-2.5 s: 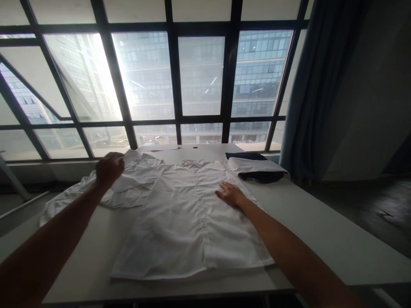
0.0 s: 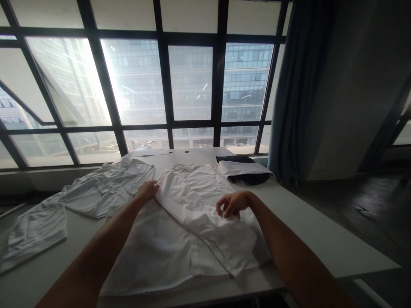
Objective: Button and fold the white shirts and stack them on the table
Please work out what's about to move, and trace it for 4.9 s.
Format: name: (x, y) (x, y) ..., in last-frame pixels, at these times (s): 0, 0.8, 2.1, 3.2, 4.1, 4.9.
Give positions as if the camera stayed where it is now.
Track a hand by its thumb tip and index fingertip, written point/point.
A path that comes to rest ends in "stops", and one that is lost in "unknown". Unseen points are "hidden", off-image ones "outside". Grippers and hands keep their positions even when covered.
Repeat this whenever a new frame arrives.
left hand: (159, 186)/(157, 184) (157, 184)/(151, 185) (198, 197)/(198, 192) (202, 233)/(209, 212) (212, 234)/(212, 235) (173, 178)/(172, 174)
right hand: (227, 219)/(220, 215) (227, 226)/(225, 216) (220, 219)/(225, 209) (218, 233)/(207, 219) (222, 230)/(211, 213) (184, 190)/(186, 182)

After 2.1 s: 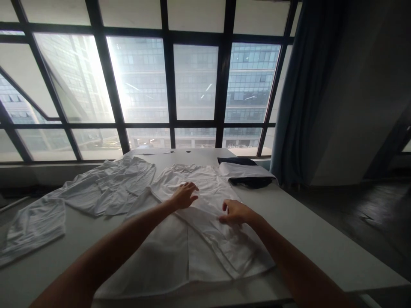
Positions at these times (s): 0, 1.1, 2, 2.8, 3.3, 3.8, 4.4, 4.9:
left hand: (197, 198)/(198, 193) (201, 235)/(209, 215) (211, 238)/(211, 239) (174, 178)/(172, 174) (174, 174)/(172, 171) (168, 169)/(166, 169) (166, 167)/(165, 168) (170, 170)/(165, 170)
right hand: (220, 221)/(225, 212) (217, 237)/(206, 222) (221, 233)/(210, 215) (184, 190)/(186, 183) (180, 188)/(182, 181) (195, 186)/(198, 181) (202, 178)/(202, 182) (202, 179)/(202, 184)

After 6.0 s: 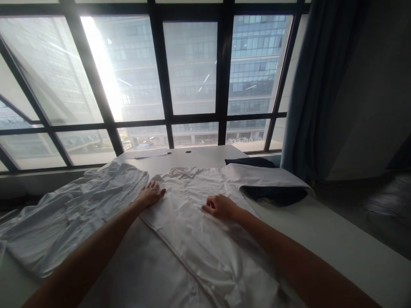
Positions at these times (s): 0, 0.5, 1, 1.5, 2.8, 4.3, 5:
white button-up shirt: (189, 235) (190, 232) (190, 232) (190, 232) (190, 232) (190, 232) (196, 230)
left hand: (165, 189)/(158, 184) (166, 183)/(162, 179) (160, 184)/(155, 180) (155, 193)/(152, 189) (167, 181)/(165, 177) (176, 209)/(172, 196) (145, 199)/(143, 195)
right hand: (204, 210)/(208, 210) (209, 236)/(214, 227) (190, 230)/(185, 213) (191, 229)/(190, 209) (206, 218)/(203, 207) (211, 259)/(203, 225) (307, 174)/(303, 179)

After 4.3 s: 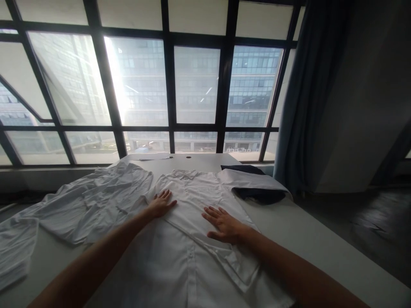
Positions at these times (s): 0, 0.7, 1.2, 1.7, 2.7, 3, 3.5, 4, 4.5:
left hand: (179, 201)/(175, 192) (152, 194)/(150, 190) (152, 194)/(150, 191) (153, 190)/(152, 187) (136, 242)/(146, 225) (131, 258)/(144, 234) (164, 249)/(170, 230) (167, 199)/(167, 193) (167, 205)/(166, 203)
right hand: (205, 234)/(200, 213) (284, 178)/(282, 182) unknown

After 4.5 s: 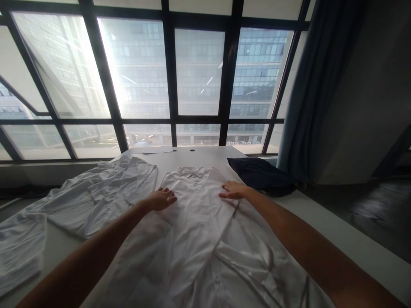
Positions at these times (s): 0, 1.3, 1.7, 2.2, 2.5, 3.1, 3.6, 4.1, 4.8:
white button-up shirt: (202, 228) (199, 221) (199, 221) (198, 213) (196, 208) (200, 204) (202, 205) (199, 199) (198, 203)
left hand: (177, 198)/(174, 196) (178, 179)/(174, 174) (182, 190)/(177, 184) (181, 188)/(179, 182) (182, 183)/(179, 178) (192, 195)/(191, 187) (197, 216)/(197, 203) (195, 208)/(196, 197) (160, 205)/(150, 199)
right hand: (218, 195)/(221, 187) (209, 176)/(213, 171) (206, 186)/(208, 179) (203, 186)/(206, 179) (203, 181)/(206, 174) (201, 195)/(202, 188) (203, 211)/(203, 198) (202, 204)/(203, 193) (211, 212)/(209, 201)

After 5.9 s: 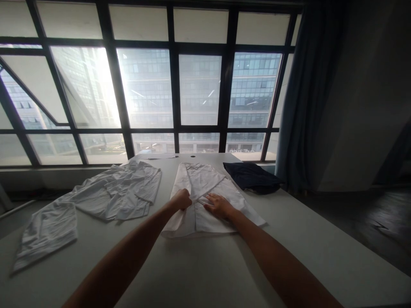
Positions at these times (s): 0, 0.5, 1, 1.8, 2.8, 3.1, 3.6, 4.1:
right hand: (204, 206)/(205, 197) (204, 206)/(205, 198) (204, 206)/(206, 198) (182, 223)/(180, 205) (181, 229)/(177, 211) (181, 223)/(178, 206) (208, 196)/(209, 194) unknown

